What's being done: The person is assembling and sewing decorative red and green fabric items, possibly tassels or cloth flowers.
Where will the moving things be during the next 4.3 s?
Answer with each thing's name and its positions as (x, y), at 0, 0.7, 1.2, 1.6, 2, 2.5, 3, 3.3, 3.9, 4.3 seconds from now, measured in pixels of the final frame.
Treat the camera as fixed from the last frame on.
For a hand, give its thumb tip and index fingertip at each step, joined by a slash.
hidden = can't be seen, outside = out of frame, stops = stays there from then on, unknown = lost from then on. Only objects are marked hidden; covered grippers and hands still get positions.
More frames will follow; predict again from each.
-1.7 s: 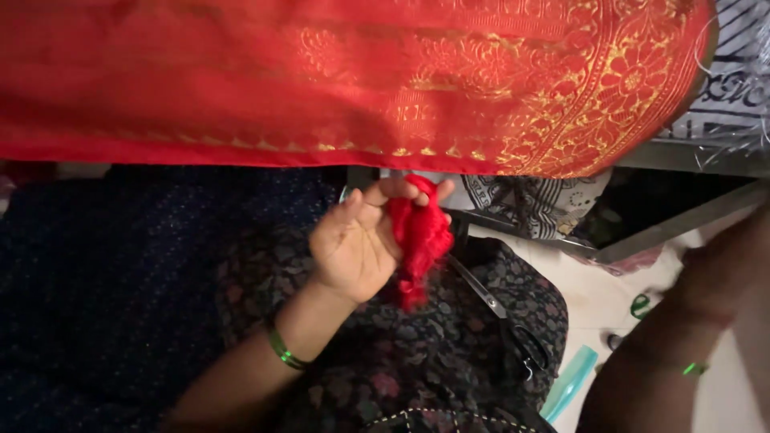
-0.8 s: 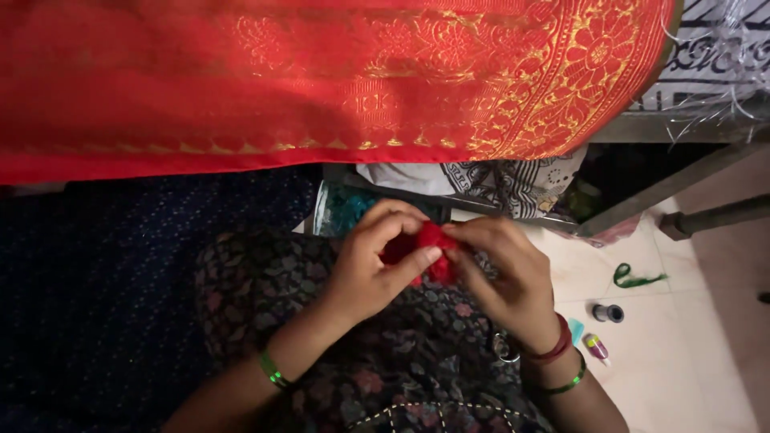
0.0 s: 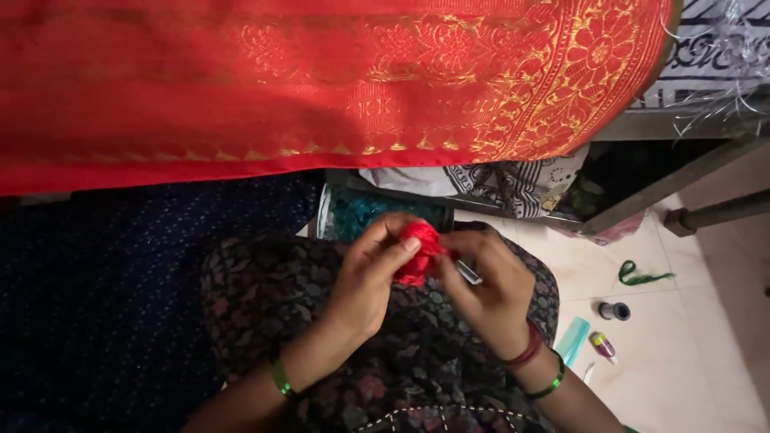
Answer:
red thread bundle: (420, 250) (423, 248) (452, 256) (451, 236) (427, 280) (312, 224) (368, 215) (384, 233) (418, 254) (422, 266)
left hand: (410, 241)/(418, 232) (407, 238)/(418, 233) (430, 293)/(428, 227) (396, 254)/(400, 261) (423, 292)/(422, 299) (181, 214)/(233, 240) (355, 223)/(367, 166) (376, 239)/(380, 184) (424, 262)/(404, 241) (418, 273)/(418, 256)
right hand: (438, 254)/(448, 239) (449, 255)/(453, 243) (488, 232)/(478, 221) (525, 224)/(527, 207) (426, 288)/(411, 236) (446, 282)/(430, 254) (406, 271)/(402, 239) (419, 264)/(420, 245) (438, 268)/(443, 249) (437, 273)/(442, 258)

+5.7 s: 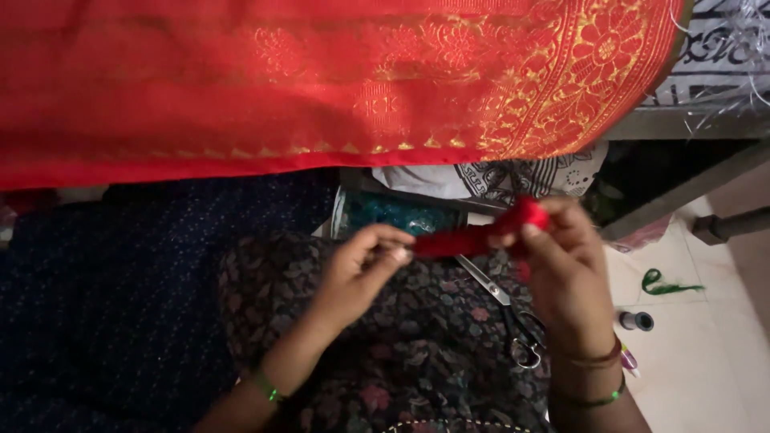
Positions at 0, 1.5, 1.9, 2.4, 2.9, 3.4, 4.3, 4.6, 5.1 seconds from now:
red thread bundle: (481, 237) (465, 262) (454, 284) (443, 293) (457, 273) (432, 288) (453, 261) (447, 272) (426, 252)
left hand: (393, 245)/(401, 230) (462, 292)/(454, 279) (450, 291)/(445, 269) (437, 287)/(427, 278) (455, 292)/(440, 274) (435, 269)/(435, 264) (415, 244)/(431, 247) (405, 230)/(419, 233) (411, 232)/(416, 233)
right hand: (533, 225)/(531, 214) (482, 281)/(490, 266) (475, 290)/(480, 276) (459, 299)/(455, 269) (480, 281)/(477, 266) (459, 279)/(464, 259) (488, 261)/(489, 249) (507, 271)/(500, 246) (459, 261)/(466, 241)

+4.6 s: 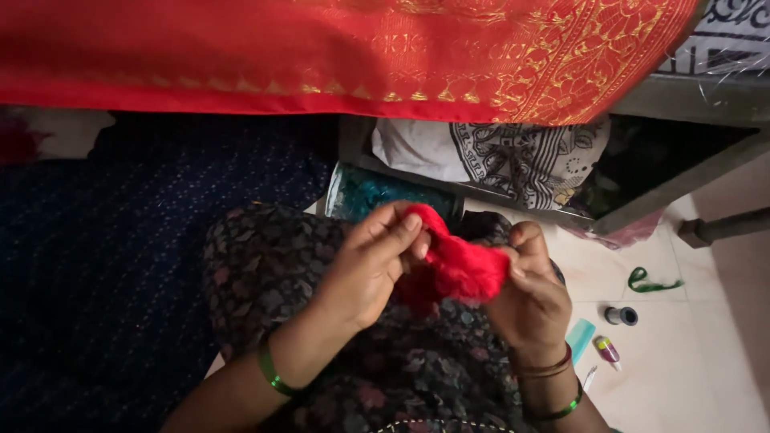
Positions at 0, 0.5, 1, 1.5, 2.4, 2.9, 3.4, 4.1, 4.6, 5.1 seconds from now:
red thread bundle: (455, 263) (435, 242) (444, 260) (468, 237) (327, 77) (377, 183) (270, 221) (335, 282) (492, 290) (485, 300)
turquoise plastic comb: (579, 342) (579, 342) (579, 342) (579, 342) (579, 342) (579, 342) (579, 342) (579, 342) (579, 342) (595, 341)
left hand: (413, 219)/(427, 222) (420, 221)/(425, 222) (379, 184)/(389, 185) (392, 179)/(397, 180) (260, 14)/outside (376, 195)/(384, 181) (185, 219)/(193, 198) (178, 285)/(159, 254) (462, 305)/(450, 311) (476, 323)/(457, 322)
right hand: (518, 265)/(511, 238) (468, 252)/(477, 232) (537, 312)/(534, 264) (545, 241)/(538, 212) (455, 249)/(441, 254) (391, 210)/(367, 201) (403, 271)/(401, 263) (473, 253)/(475, 274) (583, 292)/(581, 302) (545, 357)/(573, 366)

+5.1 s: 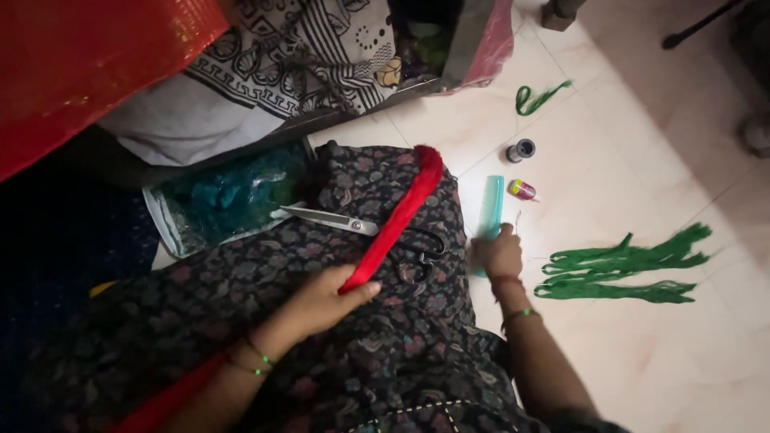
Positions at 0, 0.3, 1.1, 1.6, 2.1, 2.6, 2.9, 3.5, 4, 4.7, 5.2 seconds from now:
red thread bundle: (373, 259) (362, 262) (340, 261) (343, 264) (340, 270) (335, 267) (329, 266) (318, 249) (293, 261) (261, 299) (287, 314)
turquoise plastic comb: (492, 216) (493, 178) (424, 163) (393, 192) (450, 156) (407, 186) (395, 200) (424, 244) stops
left hand: (376, 288)/(362, 296) (363, 296)/(341, 297) (312, 284)/(308, 299) (315, 286)/(309, 298) (309, 293)/(301, 306) (303, 293)/(295, 306) (296, 291)/(288, 304) (281, 251)/(288, 271) (283, 273)/(298, 286) (278, 256)/(282, 223) (289, 316)/(256, 248)
right hand: (477, 240)/(502, 230) (479, 215)/(490, 213) (457, 195)/(464, 191) (457, 205)/(455, 195) (474, 188)/(478, 185) (456, 206)/(457, 197) (453, 214)/(455, 207) (450, 215)/(450, 213) (296, 213)/(276, 245) (269, 330)/(300, 343) (299, 297)/(297, 295)

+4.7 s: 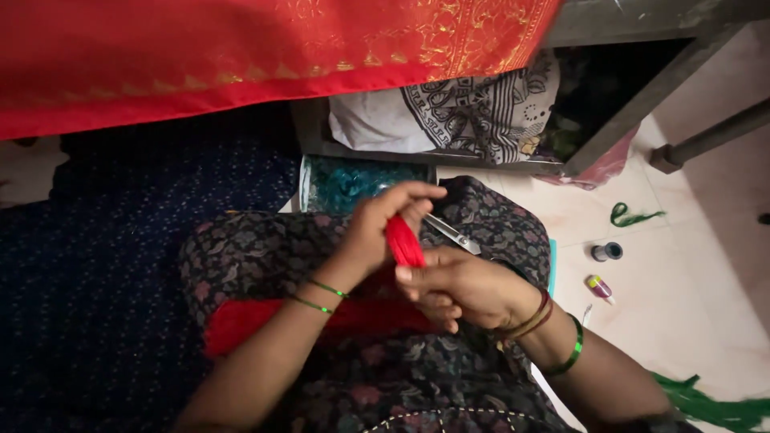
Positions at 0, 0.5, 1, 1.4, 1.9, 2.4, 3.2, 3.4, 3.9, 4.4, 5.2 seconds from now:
red thread bundle: (404, 247) (407, 271) (402, 247) (467, 247) (488, 246) (462, 261) (453, 255) (447, 254) (438, 251) (438, 256) (435, 258)
turquoise plastic comb: (552, 271) (552, 271) (552, 271) (552, 271) (613, 252) (681, 192) (654, 195) (607, 200) (591, 204) (540, 224) (625, 217)
left hand: (431, 220)/(444, 197) (409, 274)/(408, 208) (371, 173)/(411, 182) (412, 206)/(430, 223) (423, 199)/(439, 217) (387, 220)/(398, 237) (360, 218)/(371, 231) (353, 218)/(363, 229) (342, 215)/(352, 227) (343, 218)/(352, 229) (338, 222)/(348, 233)
right hand: (404, 272)/(420, 295) (426, 262)/(419, 261) (484, 280)/(477, 294) (577, 251)/(590, 235) (558, 294)/(567, 297) (582, 257)/(588, 254) (576, 259)/(582, 253) (563, 260)/(570, 255) (569, 264)/(571, 256) (560, 273)/(559, 261) (590, 266)/(590, 265)

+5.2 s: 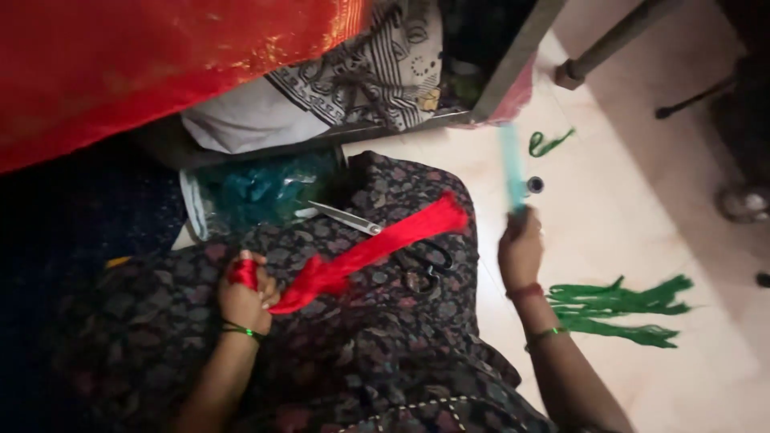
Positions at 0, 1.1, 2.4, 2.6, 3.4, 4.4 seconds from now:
red thread bundle: (359, 256) (348, 256) (172, 312) (219, 317) (292, 268) (42, 176)
turquoise plastic comb: (513, 171) (417, 218) (458, 222) hidden hidden hidden
left hand: (241, 254)/(257, 261) (240, 258)/(257, 265) outside outside/(80, 385) (238, 379)/(223, 336) outside
right hand: (506, 219)/(506, 217) (474, 242)/(468, 231) (347, 273)/(338, 274) (350, 230)/(359, 248) (367, 187)/(381, 217) (162, 111)/(147, 94)

